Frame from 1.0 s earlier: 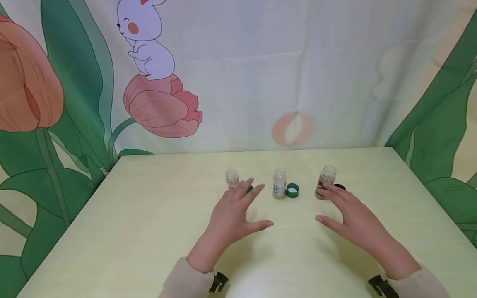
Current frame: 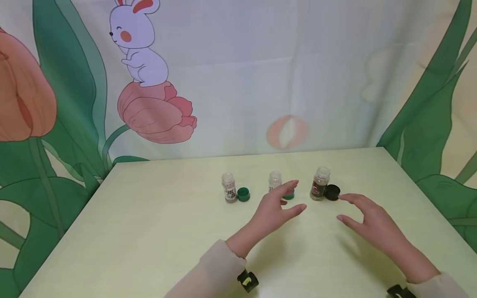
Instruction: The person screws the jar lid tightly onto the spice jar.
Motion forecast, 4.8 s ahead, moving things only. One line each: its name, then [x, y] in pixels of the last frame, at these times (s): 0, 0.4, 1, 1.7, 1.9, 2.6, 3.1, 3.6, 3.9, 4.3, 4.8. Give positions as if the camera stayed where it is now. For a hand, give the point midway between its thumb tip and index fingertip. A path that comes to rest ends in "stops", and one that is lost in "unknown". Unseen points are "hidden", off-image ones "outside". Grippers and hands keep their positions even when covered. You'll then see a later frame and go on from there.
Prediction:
left hand: [290, 188] [299, 183] [304, 176] [305, 175] [306, 175] [307, 175] [307, 176] [308, 179] [308, 180] stops
right hand: [322, 201] [325, 196] [326, 191] [323, 186] [323, 184] [319, 184] stops

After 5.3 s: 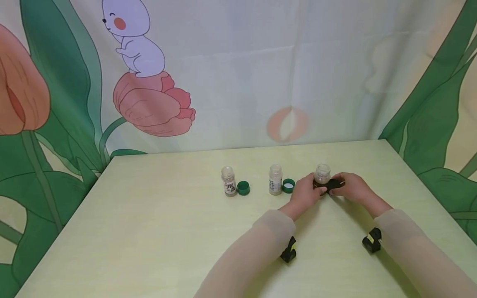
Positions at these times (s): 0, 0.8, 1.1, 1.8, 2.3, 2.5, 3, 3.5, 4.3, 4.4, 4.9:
glass spice jar with dark label: [321, 179] [316, 187] [311, 191] [299, 203] [285, 210] [279, 212] [269, 213] [260, 215] [256, 216] stops
black jar lid: [334, 185] [329, 192] [326, 195] [319, 205] [309, 213] [305, 214] [296, 218] [289, 221] [283, 225] stops
left hand: [309, 179] [303, 188] [298, 191] [289, 201] [277, 207] [272, 208] [262, 210] [255, 212] [250, 214] stops
right hand: [316, 181] [312, 188] [311, 191] [304, 200] [294, 207] [291, 208] [283, 212] [277, 215] [270, 219] stops

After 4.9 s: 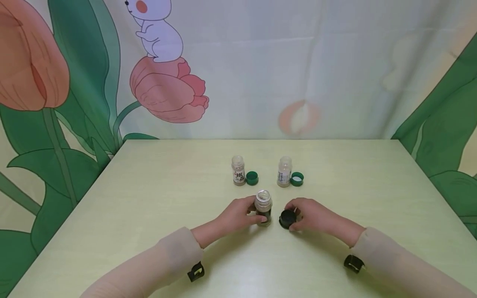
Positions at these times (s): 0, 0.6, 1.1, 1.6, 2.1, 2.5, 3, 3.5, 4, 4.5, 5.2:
black jar lid: [288, 219] [287, 206] [287, 201] [284, 199] [283, 197] [281, 195] [273, 194] [268, 193] [265, 195] stops
right hand: [277, 213] [276, 202] [275, 195] [271, 194] [270, 192] [268, 192] [261, 190] [257, 190] [256, 191] stops

